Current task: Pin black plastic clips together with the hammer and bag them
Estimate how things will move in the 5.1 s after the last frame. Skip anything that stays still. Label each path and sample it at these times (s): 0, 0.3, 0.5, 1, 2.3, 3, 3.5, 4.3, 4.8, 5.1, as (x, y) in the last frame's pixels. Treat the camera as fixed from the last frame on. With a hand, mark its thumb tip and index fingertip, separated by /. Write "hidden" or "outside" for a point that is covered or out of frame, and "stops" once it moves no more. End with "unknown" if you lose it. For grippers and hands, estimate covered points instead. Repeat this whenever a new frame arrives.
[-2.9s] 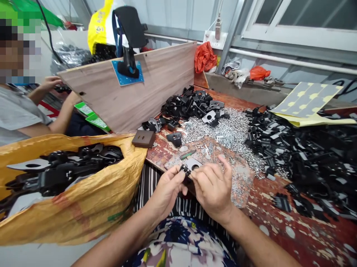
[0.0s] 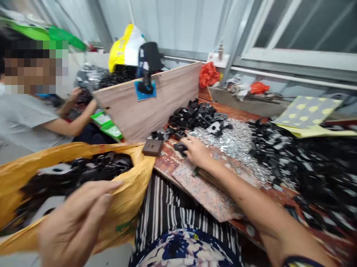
black plastic clip plate: (181, 148) (190, 170) (194, 175) (193, 171) (221, 182) (218, 178) (209, 180) (199, 170) (195, 174) (195, 175)
right hand: (188, 150)/(181, 144) (184, 172)/(178, 162) (237, 189)/(230, 177) (295, 215)/(281, 204) (241, 167)/(237, 170) (218, 190)/(215, 189) (212, 152)/(208, 154) (209, 179)/(199, 178) (196, 187)/(190, 188) (192, 190)/(187, 189)

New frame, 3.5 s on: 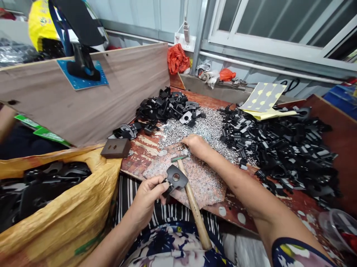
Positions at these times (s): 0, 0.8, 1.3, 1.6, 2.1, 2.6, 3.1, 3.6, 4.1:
wooden-handled hammer: (191, 199) (191, 199) (191, 199) (191, 199) (191, 199) (188, 177) (174, 181) (196, 177) (202, 174)
black plastic clip plate: (175, 179) (165, 171) (163, 173) (162, 175) (163, 191) (151, 195) (151, 193) (156, 192) hidden
left hand: (171, 183)/(166, 193) (158, 170)/(162, 176) (158, 174)/(161, 178) (160, 176)/(160, 179) (159, 201)/(155, 189) (146, 176)/(152, 176) (146, 173)/(154, 178) (144, 177)/(153, 171) (133, 135)/(134, 131)
right hand: (187, 143)/(183, 146) (177, 176)/(165, 178) (163, 188)/(157, 189) (158, 192)/(154, 192) (170, 197)/(160, 199) (198, 187)/(197, 184) (190, 189)/(180, 175) (183, 193)/(179, 181) (250, 155)/(244, 136)

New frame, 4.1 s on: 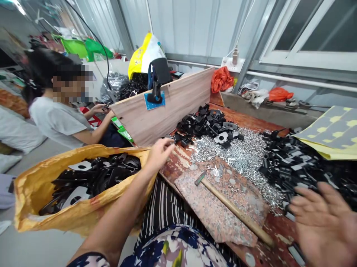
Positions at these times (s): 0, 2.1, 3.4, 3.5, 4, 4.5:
black clip with grey-faced plate: hidden (194, 170) (240, 193) (238, 192) (228, 196) (221, 187)
left hand: (174, 148)/(175, 144) (199, 170)/(190, 168) (241, 200)/(238, 203) (240, 198)/(238, 201) (230, 197)/(226, 201) (217, 190)/(214, 192)
right hand: (300, 207)/(294, 181) (281, 230)/(271, 225) (247, 196)/(239, 189) (244, 196)/(236, 188) (231, 203)/(224, 190) (248, 196)/(241, 196)

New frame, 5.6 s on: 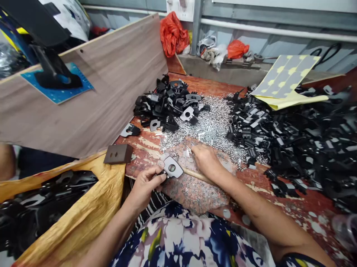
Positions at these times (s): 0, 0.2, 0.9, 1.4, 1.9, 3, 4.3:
wooden-handled hammer: (194, 174) (194, 174) (194, 174) (194, 174) (194, 174) (194, 174) (178, 181)
black clip with grey-faced plate: (172, 168) (172, 168) (172, 168) (172, 164) (170, 163) (167, 176) (155, 195)
left hand: (166, 175)/(161, 182) (166, 175)/(161, 182) (164, 172)/(163, 177) (165, 163)/(167, 168) (165, 164)/(168, 167) (165, 186)/(162, 184) (146, 181)/(154, 188)
right hand: (198, 154)/(194, 156) (206, 151)/(201, 154) (198, 147)/(194, 148) (189, 165)/(179, 166) (175, 172)/(164, 171) (171, 182)/(170, 187) (185, 189)/(173, 177)

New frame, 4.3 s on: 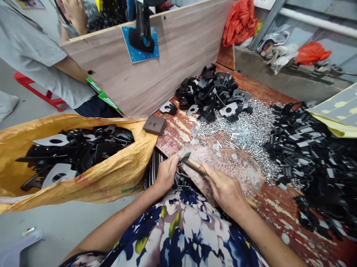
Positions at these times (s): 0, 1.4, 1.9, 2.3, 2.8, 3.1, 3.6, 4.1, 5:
wooden-handled hammer: (201, 169) (253, 179) stops
black plastic clip plate: hidden hidden (210, 151) (209, 156) (242, 172) (237, 167) (221, 157) (211, 158) (209, 158)
left hand: (177, 156)/(180, 166) (154, 163)/(154, 152) (211, 161)/(203, 153) (206, 157)/(202, 154) (243, 178)/(235, 179) (237, 173)/(233, 177) (220, 166)/(215, 169) (210, 165)/(205, 166) (209, 165)/(202, 167)
right hand: (212, 177)/(203, 163) (217, 120)/(209, 112) (221, 172)/(220, 152) (290, 182)/(296, 177) (254, 174)/(248, 169) (242, 173)/(235, 164) (247, 161)/(238, 157) (263, 155)/(260, 155) (257, 163)/(252, 163)

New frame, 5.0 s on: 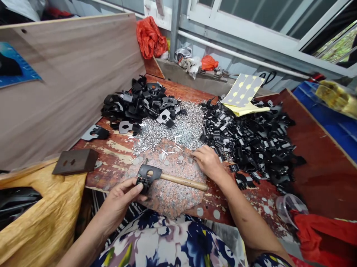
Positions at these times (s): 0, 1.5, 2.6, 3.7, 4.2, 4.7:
wooden-handled hammer: (176, 179) (176, 179) (176, 179) (176, 179) (159, 178) (143, 188)
black plastic clip plate: (148, 176) (150, 170) (140, 167) (131, 181) (122, 202) (124, 203)
left hand: (146, 185)/(144, 188) (144, 178)/(144, 183) (135, 168)/(141, 172) (135, 191)/(127, 182) (119, 190)/(126, 190) (118, 189)/(128, 193)
right hand: (196, 157)/(193, 159) (170, 147)/(168, 151) (139, 179)/(136, 181) (140, 187)/(133, 189) (167, 180)/(169, 179) (164, 192)/(149, 180)

